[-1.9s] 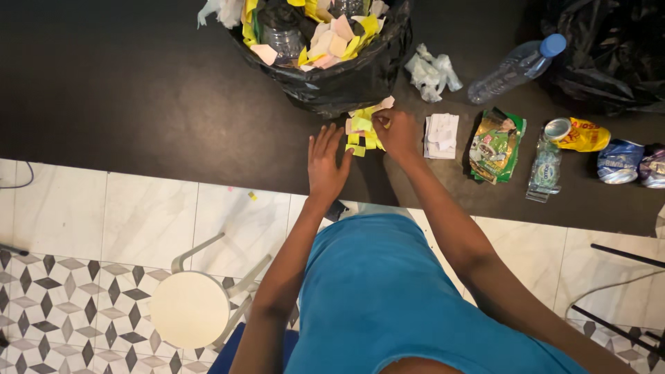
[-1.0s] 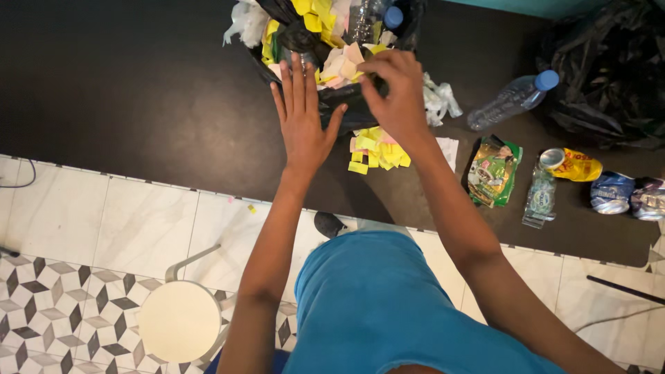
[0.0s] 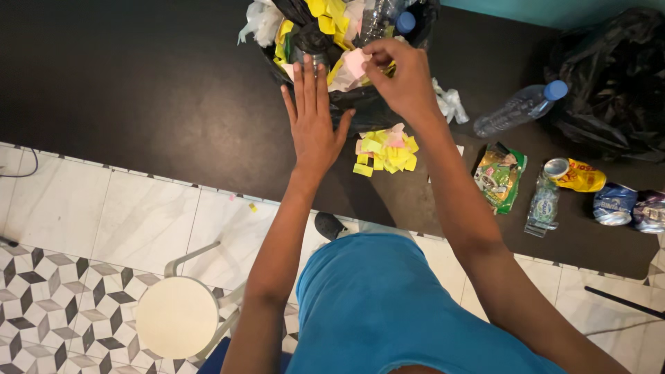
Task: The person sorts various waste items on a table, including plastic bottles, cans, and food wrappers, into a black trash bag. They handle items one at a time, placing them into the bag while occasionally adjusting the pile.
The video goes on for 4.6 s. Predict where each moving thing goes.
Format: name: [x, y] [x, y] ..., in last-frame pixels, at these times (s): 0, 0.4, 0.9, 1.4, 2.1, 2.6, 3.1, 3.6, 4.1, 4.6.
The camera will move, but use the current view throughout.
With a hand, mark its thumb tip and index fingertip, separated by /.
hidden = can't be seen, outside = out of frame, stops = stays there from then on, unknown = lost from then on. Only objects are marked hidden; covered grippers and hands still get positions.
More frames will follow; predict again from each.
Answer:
pink paper scrap: [356, 62] [373, 60] [388, 114] [374, 169] [398, 139] [394, 143] stops
left hand: [350, 108]/[318, 65] [355, 108]/[319, 66] [380, 135]/[375, 114] [378, 168]/[378, 163] [379, 159]/[377, 145] [381, 162]/[378, 138] [383, 155]/[380, 131] [360, 103]/[338, 64] [358, 103]/[333, 64] [357, 105]/[331, 65]
right hand: [366, 63]/[368, 49] [385, 66]/[389, 61] [406, 122]/[405, 115] [388, 173]/[387, 168] [409, 142]/[410, 139] [409, 147]/[408, 142] [422, 139]/[423, 130] [380, 75]/[381, 62] [358, 72]/[359, 58] [366, 65]/[368, 58]

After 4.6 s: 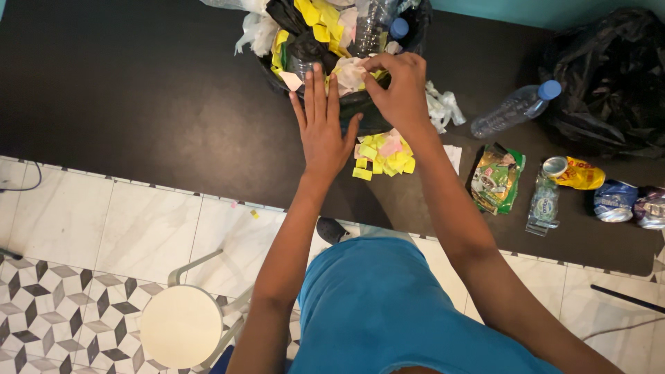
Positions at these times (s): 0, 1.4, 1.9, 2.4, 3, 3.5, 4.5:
pale pink paper scrap: [359, 71] [382, 188] [387, 193] [387, 191] [388, 193] [403, 143] [411, 142]
left hand: [357, 114]/[331, 76] [376, 192]/[372, 186] [379, 197]/[378, 193] [378, 192]/[376, 188] [379, 192]/[377, 188] [375, 184]/[372, 174] [377, 189]/[374, 170]
right hand: [365, 75]/[367, 68] [387, 192]/[390, 182] [393, 194]/[397, 190] [405, 188]/[405, 176] [397, 192]/[399, 187] [414, 149]/[413, 146] [420, 147]/[422, 144]

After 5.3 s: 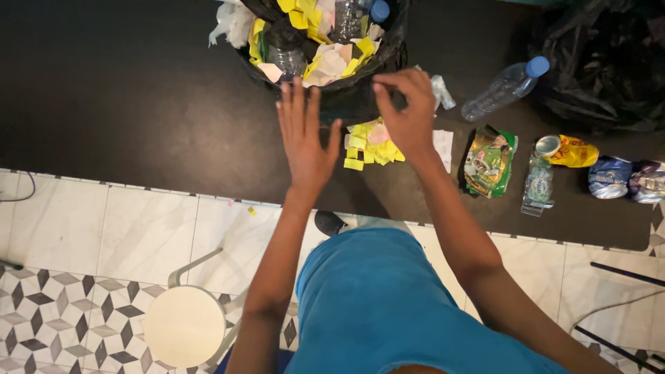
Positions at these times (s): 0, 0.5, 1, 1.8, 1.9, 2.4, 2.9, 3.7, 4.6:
small pink paper slip: hidden [318, 81] [322, 79] [347, 67] [351, 69] [358, 157] [365, 175] [366, 162] [367, 134]
left hand: [337, 120]/[314, 88] [328, 116]/[294, 76] [328, 120]/[294, 77] [334, 121]/[294, 78] [339, 122]/[296, 79] [356, 159]/[353, 152] [364, 174]/[365, 169] [356, 169]/[351, 156] [350, 165]/[346, 151]
right hand: [378, 89]/[379, 80] [325, 88]/[328, 79] [326, 90]/[327, 80] [352, 78]/[354, 72] [356, 80]/[361, 68] [363, 161]/[364, 155] [372, 177]/[372, 175] [376, 162]/[377, 160] [379, 134]/[378, 129]

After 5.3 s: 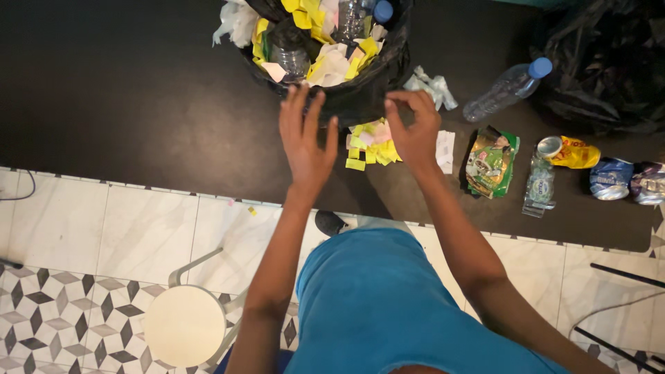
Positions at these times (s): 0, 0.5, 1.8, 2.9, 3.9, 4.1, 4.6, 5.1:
yellow paper scrap: hidden [316, 71] [383, 123] [380, 178] [386, 125] stops
left hand: [333, 119]/[320, 94] [328, 116]/[305, 80] [360, 151]/[348, 128] [374, 180]/[373, 170] [361, 124]/[355, 88] [360, 125]/[354, 88] [361, 127]/[355, 87] [337, 123]/[317, 86]
right hand: [390, 103]/[391, 96] [328, 84]/[325, 78] [400, 132]/[400, 124] [390, 178]/[390, 174] [391, 124]/[395, 120] [397, 123]/[397, 119] [406, 125]/[404, 121] [391, 87]/[387, 76]

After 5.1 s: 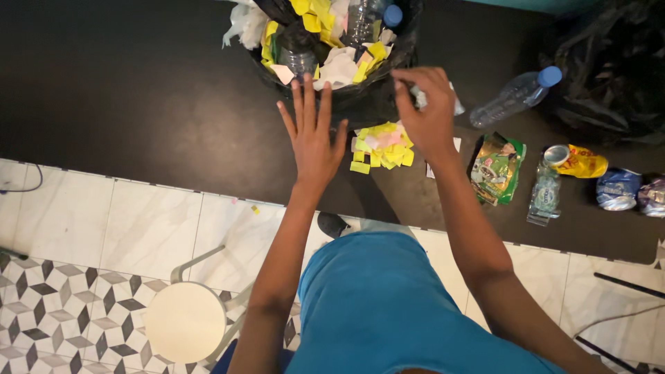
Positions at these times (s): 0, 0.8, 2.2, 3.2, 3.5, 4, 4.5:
white paper piece: [338, 68] [332, 74] [360, 156] [416, 215] [410, 208] [408, 206] [419, 184]
small white paper slip: [452, 152] [452, 152] [452, 152] [452, 152] [452, 152] [418, 162] [447, 157]
left hand: [344, 122]/[325, 84] [340, 127]/[329, 90] [359, 165]/[351, 147] [411, 213]/[407, 203] [406, 208]/[394, 197] [403, 208]/[392, 199] [413, 186]/[405, 177]
right hand: [400, 85]/[396, 74] [350, 79]/[346, 70] [381, 156]/[389, 151] [431, 209]/[430, 202] [437, 182]/[440, 168] [427, 171]/[428, 158] [454, 163]/[461, 156]

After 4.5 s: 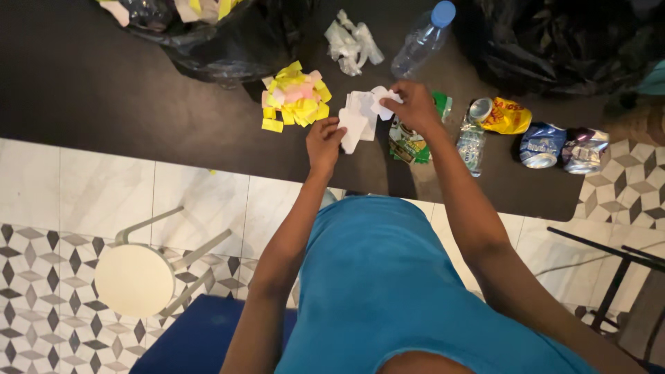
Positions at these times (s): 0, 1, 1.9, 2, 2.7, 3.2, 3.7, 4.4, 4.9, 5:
white paper piece: [351, 129] [373, 124] [370, 114] [370, 114] [370, 114] hidden hidden hidden hidden hidden
torn green wrapper strip: hidden hidden hidden hidden hidden outside outside outside [345, 45] [375, 83]
left hand: [344, 130]/[337, 121] [369, 140]/[360, 117] [357, 146]/[345, 125] [357, 149]/[343, 127] [263, 47]/[231, 8] outside outside outside [340, 67]/[346, 63] [367, 91]/[372, 88]
right hand: [383, 103]/[391, 96] [381, 117]/[387, 100] [405, 100]/[403, 91] [402, 105]/[401, 96] [312, 15]/outside outside outside [273, 4]/outside [364, 101]/[368, 89] [388, 109]/[396, 95]

